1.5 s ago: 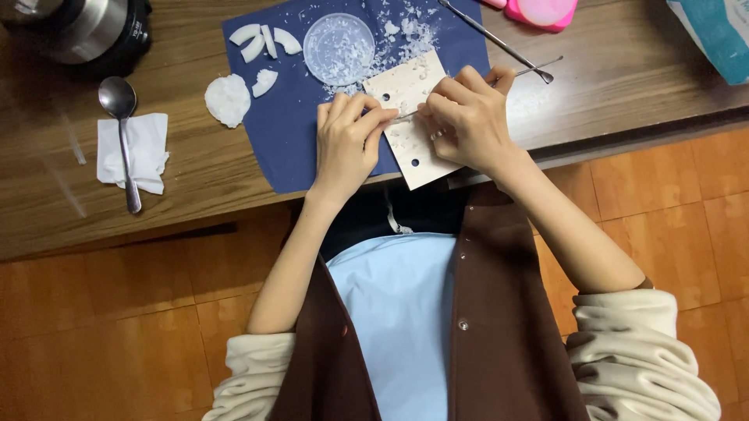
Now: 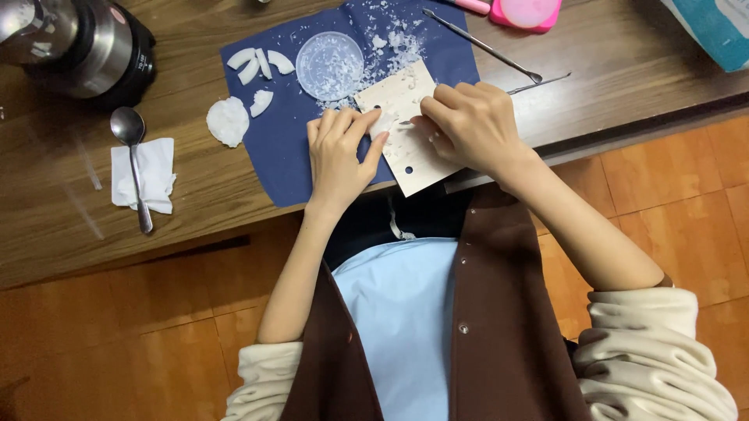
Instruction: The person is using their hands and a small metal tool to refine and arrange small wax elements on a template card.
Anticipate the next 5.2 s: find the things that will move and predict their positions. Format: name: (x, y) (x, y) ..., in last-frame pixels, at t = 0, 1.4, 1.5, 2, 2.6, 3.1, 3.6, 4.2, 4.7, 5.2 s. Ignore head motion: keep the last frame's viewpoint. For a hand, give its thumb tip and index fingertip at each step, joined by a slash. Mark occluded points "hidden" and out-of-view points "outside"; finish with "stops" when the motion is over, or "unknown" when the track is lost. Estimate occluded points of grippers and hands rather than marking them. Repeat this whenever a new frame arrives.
thin metal carving tool: (483, 98) (466, 114) (472, 105) (478, 116) (478, 91) (469, 96) (469, 93) (468, 104) (467, 96) (470, 94)
small white wax piece: (382, 124) (370, 122) (370, 123) (379, 136) (389, 144) (389, 145) (392, 139) stops
left hand: (386, 133)/(380, 116) (369, 128)/(363, 131) (370, 130)/(363, 132) (379, 148)/(369, 139) (387, 156)/(382, 143) (393, 161)/(388, 137) (398, 160)/(392, 123) (403, 157)/(393, 130) stops
right hand: (432, 117)/(432, 118) (426, 128)/(420, 124) (436, 119)/(429, 104) (441, 127)/(437, 117) (447, 125)/(434, 125) (422, 128)/(421, 129) (422, 123)/(417, 126) (425, 136)/(421, 141) (423, 126)/(420, 129) (421, 123)/(424, 127)

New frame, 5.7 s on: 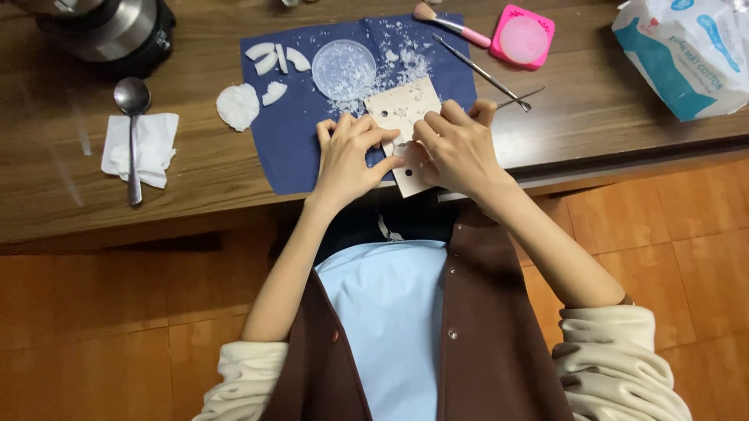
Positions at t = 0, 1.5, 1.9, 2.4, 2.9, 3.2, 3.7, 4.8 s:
thin metal carving tool: (470, 116) (471, 117) (472, 114) (472, 120) (471, 127) (468, 133) (467, 127) (478, 126)
small white wax piece: (399, 146) (399, 146) (399, 145) (399, 147) (399, 146) (399, 145) (392, 137) (372, 121)
left hand: (404, 165)/(399, 137) (404, 158)/(395, 143) (406, 160)/(395, 143) (406, 160)/(392, 145) (407, 160)/(390, 149) (409, 161)/(389, 151) (398, 153)/(390, 126) (367, 121)/(379, 111)
right hand: (426, 142)/(427, 143) (427, 136)/(431, 139) (429, 134)/(432, 142) (427, 136)/(431, 148) (420, 143)/(428, 151) (415, 146)/(425, 153) (441, 133)/(421, 127) (432, 123)/(417, 109)

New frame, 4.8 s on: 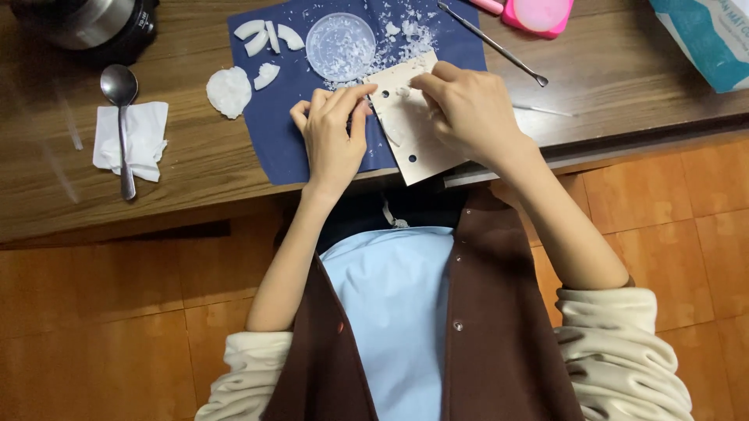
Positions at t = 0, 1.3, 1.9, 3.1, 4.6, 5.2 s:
thin metal carving tool: (486, 102) (468, 92) (469, 95) (472, 95) (468, 99) (473, 89)
small white wax piece: (369, 102) (392, 121) (395, 117) (396, 118) stops
left hand: (363, 102)/(376, 90) (387, 119)/(394, 118) (395, 111)/(391, 117) (397, 111)/(390, 118) (394, 115)/(386, 122) (398, 142)/(397, 115)
right hand: (435, 100)/(419, 86) (437, 129)/(420, 127) (421, 119)/(428, 124) (412, 122)/(424, 127) (410, 136)/(420, 138) (422, 115)/(427, 111)

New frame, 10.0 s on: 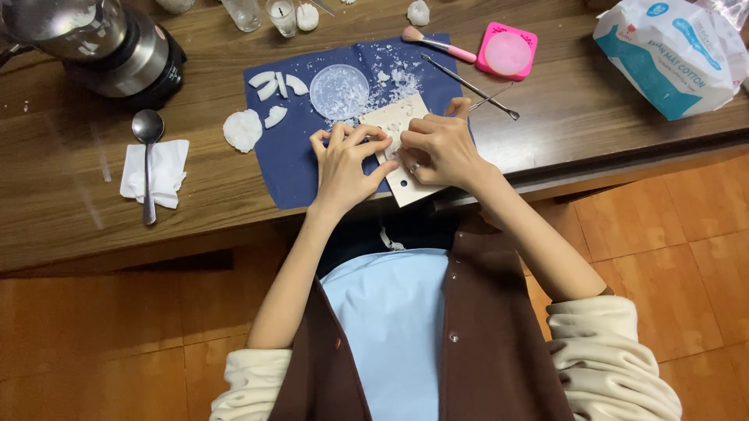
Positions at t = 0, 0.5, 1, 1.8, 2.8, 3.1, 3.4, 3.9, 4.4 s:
thin metal carving tool: (455, 117) (454, 121) (453, 122) (457, 138) (459, 147) (459, 148) (459, 147) (456, 139) (458, 133)

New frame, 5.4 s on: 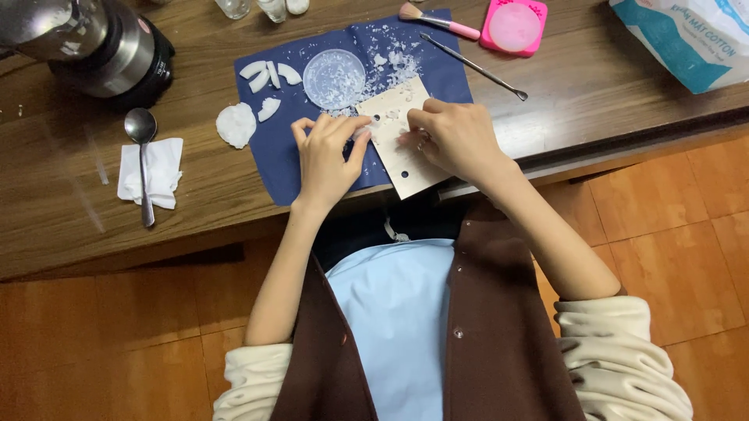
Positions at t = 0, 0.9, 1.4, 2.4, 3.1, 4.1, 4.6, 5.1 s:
thin metal carving tool: (462, 132) (468, 130) (461, 118) (456, 104) (437, 109) (411, 113) (415, 111) (444, 114)
small white wax piece: (363, 132) (360, 126) (350, 123) (325, 130) (331, 126) (314, 128) (348, 126) (374, 131)
left hand: (369, 133)/(372, 125) (360, 123)/(371, 124) (350, 122)/(359, 124) (345, 124)/(334, 136) (341, 123)/(330, 150) (324, 121)/(326, 124) (334, 123)/(351, 124) (376, 137)/(378, 122)
right hand: (423, 141)/(418, 134) (407, 124)/(399, 123) (396, 139)/(421, 123) (408, 125)/(424, 120) (388, 110)/(394, 106) (366, 122)/(364, 108) (374, 125)/(375, 121) (387, 123)/(403, 125)

